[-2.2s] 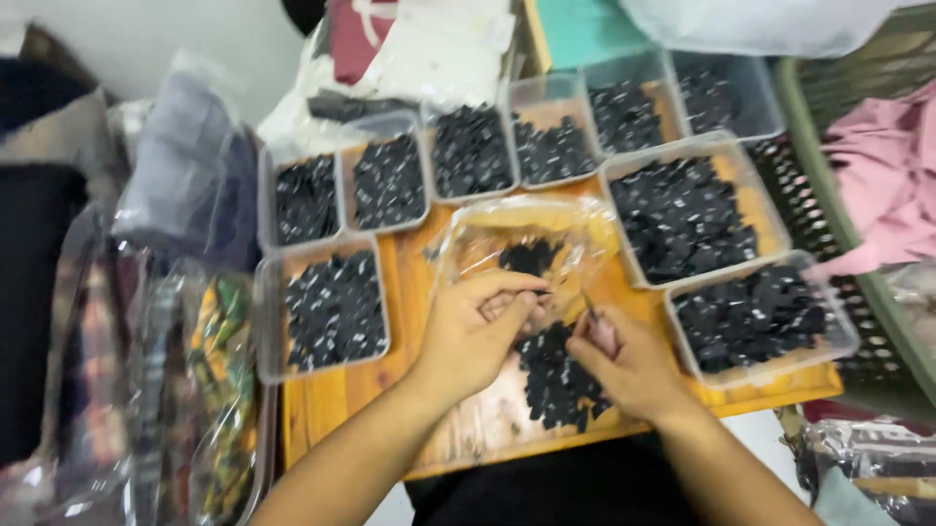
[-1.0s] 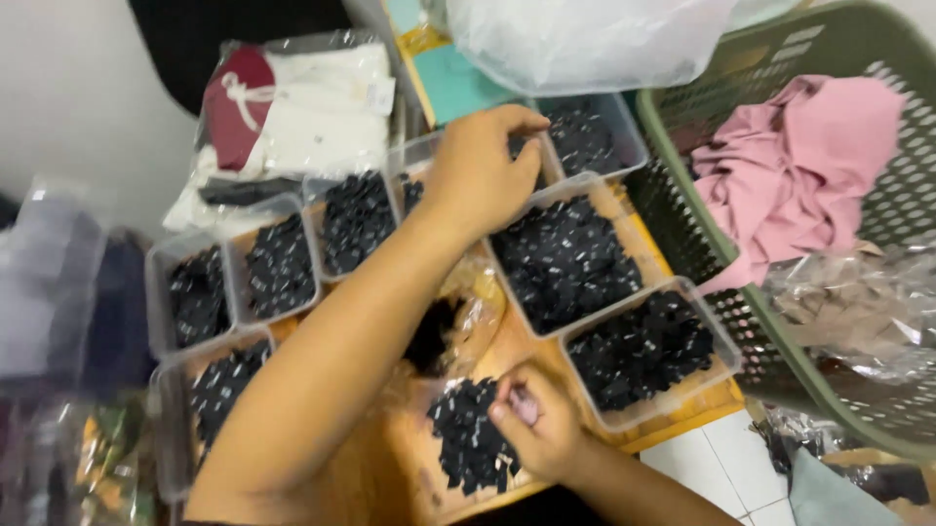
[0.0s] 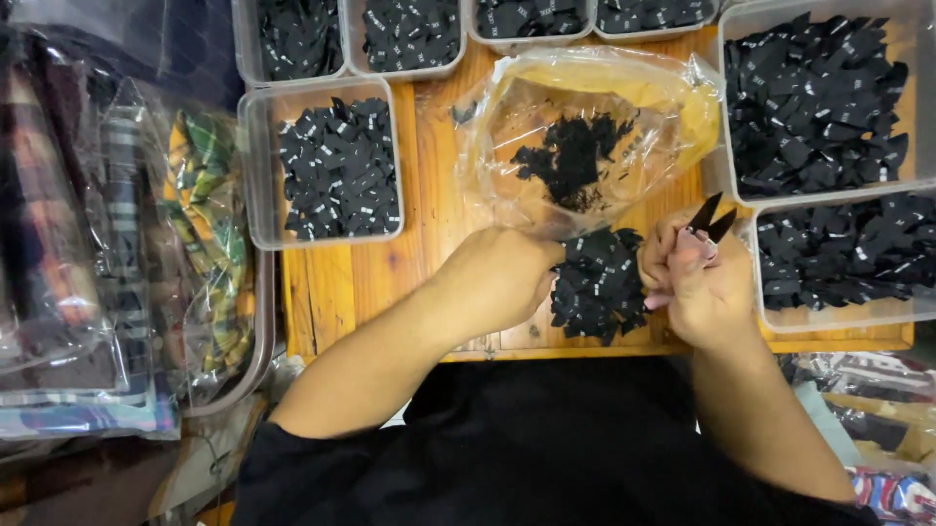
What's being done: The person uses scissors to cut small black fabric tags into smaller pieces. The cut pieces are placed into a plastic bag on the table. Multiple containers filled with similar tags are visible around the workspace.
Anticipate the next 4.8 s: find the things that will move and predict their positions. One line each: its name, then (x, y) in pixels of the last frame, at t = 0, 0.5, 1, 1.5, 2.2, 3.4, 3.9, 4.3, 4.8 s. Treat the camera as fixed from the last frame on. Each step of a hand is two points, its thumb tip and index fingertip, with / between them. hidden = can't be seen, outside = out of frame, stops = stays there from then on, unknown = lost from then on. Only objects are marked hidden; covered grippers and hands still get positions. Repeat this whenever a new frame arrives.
pink-handled thread snips: (701, 237) (678, 247) (661, 261) (683, 266) (679, 248) (593, 234) (591, 233) (589, 227) (588, 217)
small black fabric tag: hidden hidden hidden (612, 247) (592, 238) (578, 211) (579, 212) (577, 208) (578, 204)
left hand: (547, 279)/(548, 274) (565, 290)/(561, 288) (580, 291)/(579, 290) (595, 253)/(608, 233) (598, 240)/(599, 219) (567, 213)/(574, 202) (566, 214)/(574, 203) (565, 209)/(572, 202) (567, 199)/(573, 197)
right hand: (687, 238)/(656, 258) (626, 258)/(625, 255) (614, 270)/(608, 265) (614, 254)/(617, 243) (613, 239)/(616, 237) (613, 237)/(590, 251) (611, 233)/(589, 256) (610, 233)/(587, 260) (604, 216)/(596, 261)

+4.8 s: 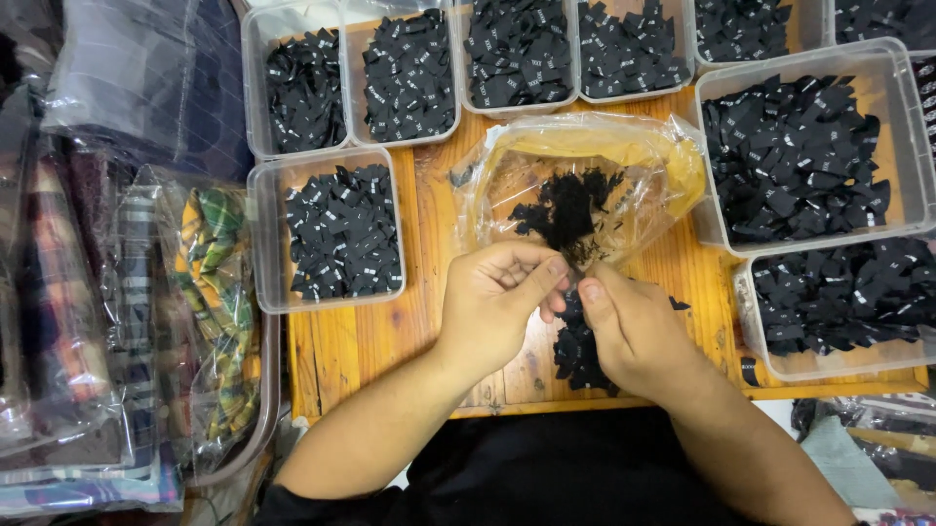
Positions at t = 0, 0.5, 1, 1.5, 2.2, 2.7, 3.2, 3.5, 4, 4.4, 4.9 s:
pink-handled thread snips: (581, 275) (601, 264) (626, 267) (649, 282) (655, 292) (646, 298) (664, 288) (659, 277) stops
small black fabric tag: (570, 264) (573, 256) (566, 262) (564, 264) (560, 270) (562, 270) (573, 277) (585, 283) stops
left hand: (559, 260)/(565, 258) (562, 259)/(568, 250) (524, 258)/(569, 254) (525, 261)/(569, 259) (520, 267)/(566, 258) (523, 266)/(567, 252) (532, 272)/(579, 263) (547, 282)/(588, 273) (549, 281)/(590, 272) (549, 281)/(593, 274) (555, 286)/(598, 275)
right hand: (595, 275)/(591, 316) (621, 263)/(609, 316) (638, 274)/(612, 310) (622, 286)/(627, 295) (624, 307)/(623, 286) (593, 298)/(609, 284) (617, 284)/(615, 268) (615, 279)/(613, 267) (625, 278)/(614, 274) stops

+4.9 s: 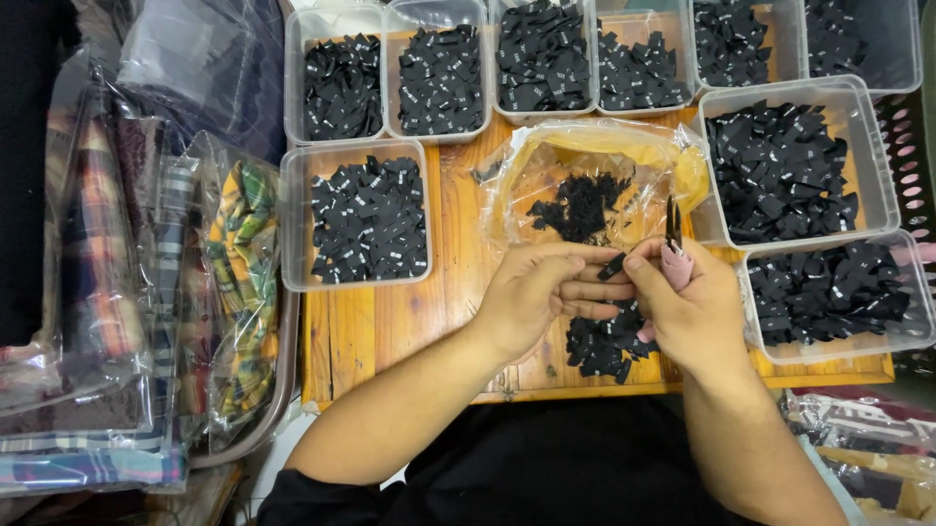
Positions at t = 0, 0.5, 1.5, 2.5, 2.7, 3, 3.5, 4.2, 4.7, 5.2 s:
pink-handled thread snips: (674, 254) (690, 251) (692, 255) (685, 279) (653, 311) (607, 411) (627, 448) (735, 355) (680, 289) (684, 288)
small black fabric tag: (760, 339) (760, 339) (760, 339) (760, 339) (760, 339) (760, 339) (726, 319) (670, 286) (615, 267) (624, 273)
left hand: (582, 264)/(619, 256) (602, 273)/(616, 267) (598, 265)/(613, 272) (438, 128)/(428, 149) (508, 133)/(509, 89) (705, 331)/(720, 300) (726, 360)/(725, 359) (651, 283)/(660, 280) (607, 255)/(618, 238) (611, 259)/(628, 230)
right hand: (637, 260)/(633, 262) (650, 252)/(642, 257) (650, 252)/(642, 251) (652, 279)/(639, 269) (618, 308)/(605, 300) (591, 418)/(575, 397) (618, 459)/(582, 428) (692, 350)/(662, 346) (626, 290)/(629, 274) (632, 288)/(630, 284)

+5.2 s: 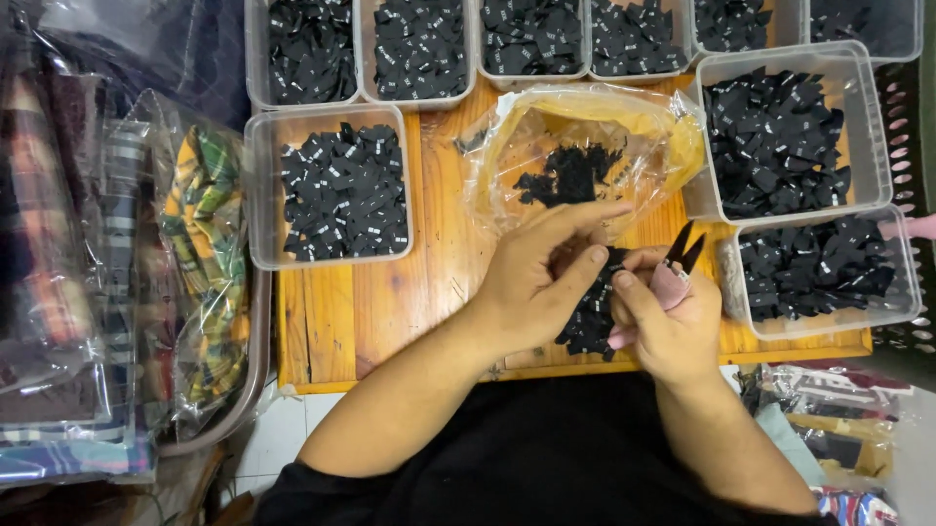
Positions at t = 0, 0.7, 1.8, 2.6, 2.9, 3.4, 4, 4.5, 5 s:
pink-handled thread snips: (674, 273) (690, 273) (640, 280) (630, 279) (628, 276) (609, 264) (587, 241) (583, 231) (638, 234)
small black fabric tag: (614, 259) (628, 261) (628, 257) (627, 265) (625, 262) (607, 252) (583, 231) (578, 222) (582, 219)
left hand: (601, 245)/(621, 214) (623, 265)/(627, 249) (615, 254)/(617, 247) (622, 262)/(621, 255) (621, 262)/(619, 255) (600, 252)/(601, 242) (575, 231)/(577, 224) (567, 219)/(572, 218) (576, 222)/(583, 209)
right hand: (620, 273)/(619, 269) (636, 275)/(633, 267) (652, 287)/(626, 294) (645, 283)/(619, 300) (643, 285)/(620, 301) (627, 269)/(605, 293) (604, 247)/(589, 268) (596, 228)/(592, 269) (634, 236)/(614, 257)

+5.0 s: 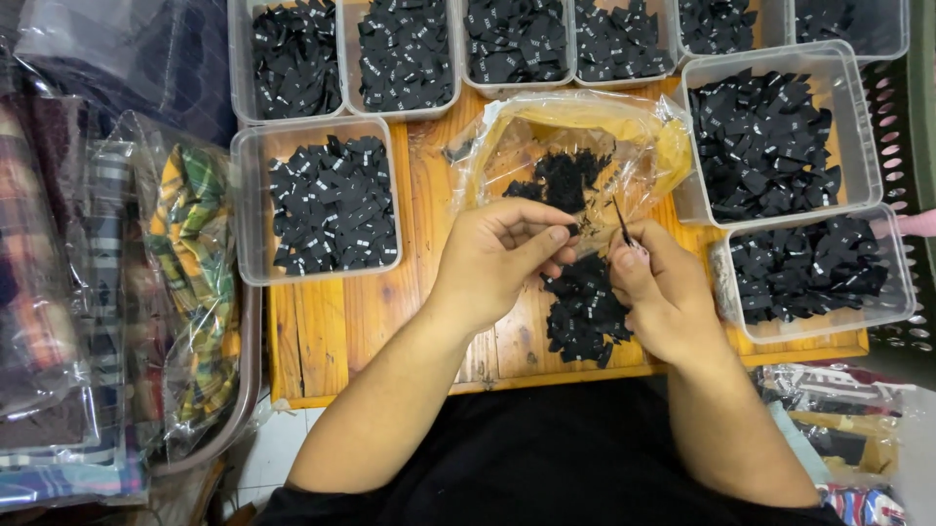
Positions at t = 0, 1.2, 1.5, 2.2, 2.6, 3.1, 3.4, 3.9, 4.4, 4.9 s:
pink-handled thread snips: (630, 243) (649, 257) (642, 263) (668, 258) (666, 255) (662, 258) (644, 258) (612, 265) stops
small black fabric tag: (573, 229) (598, 255) (585, 261) (608, 262) (605, 251) (608, 257) (602, 248) (602, 254) stops
left hand: (567, 233)/(574, 220) (593, 251)/(597, 241) (576, 262)/(601, 241) (595, 261)/(607, 247) (592, 251)/(596, 237) (603, 262)/(607, 247) (593, 252)/(596, 239) (593, 252)/(595, 241) stops
right hand: (626, 245)/(607, 265) (597, 265)/(596, 259) (602, 277)/(603, 271) (630, 271)/(628, 265) (619, 265)/(617, 252) (620, 260)/(618, 251) (651, 263)/(614, 256) (623, 277)/(603, 284) stops

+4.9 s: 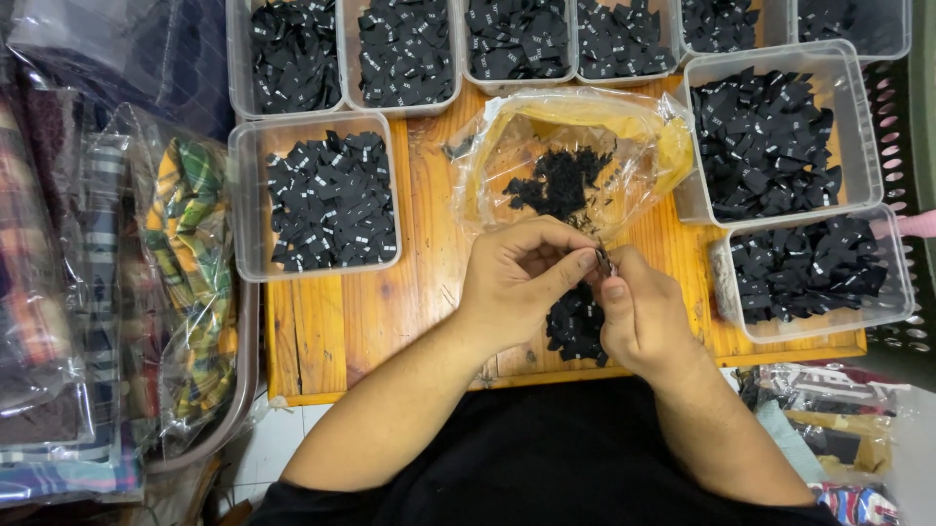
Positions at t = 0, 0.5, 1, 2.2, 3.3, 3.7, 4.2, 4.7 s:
pink-handled thread snips: (608, 264) (604, 262) (595, 251) (589, 245) (575, 239) (599, 227) (625, 230) (634, 228)
small black fabric tag: (600, 254) (598, 253) (589, 243) (582, 233) (570, 225) (566, 214) (551, 206) hidden
left hand: (594, 254)/(595, 246) (593, 253)/(593, 245) (586, 243)/(586, 238) (579, 232)/(581, 227) (570, 225)/(570, 224) (559, 216)/(564, 213) (517, 204)/(553, 197) (522, 167)/(532, 148)
right hand: (620, 275)/(599, 286) (614, 270)/(594, 284) (605, 261)/(586, 276) (600, 254)/(586, 275) (592, 247)/(585, 273) (618, 235)/(602, 277) (644, 233)/(623, 280) (649, 233)/(630, 281)

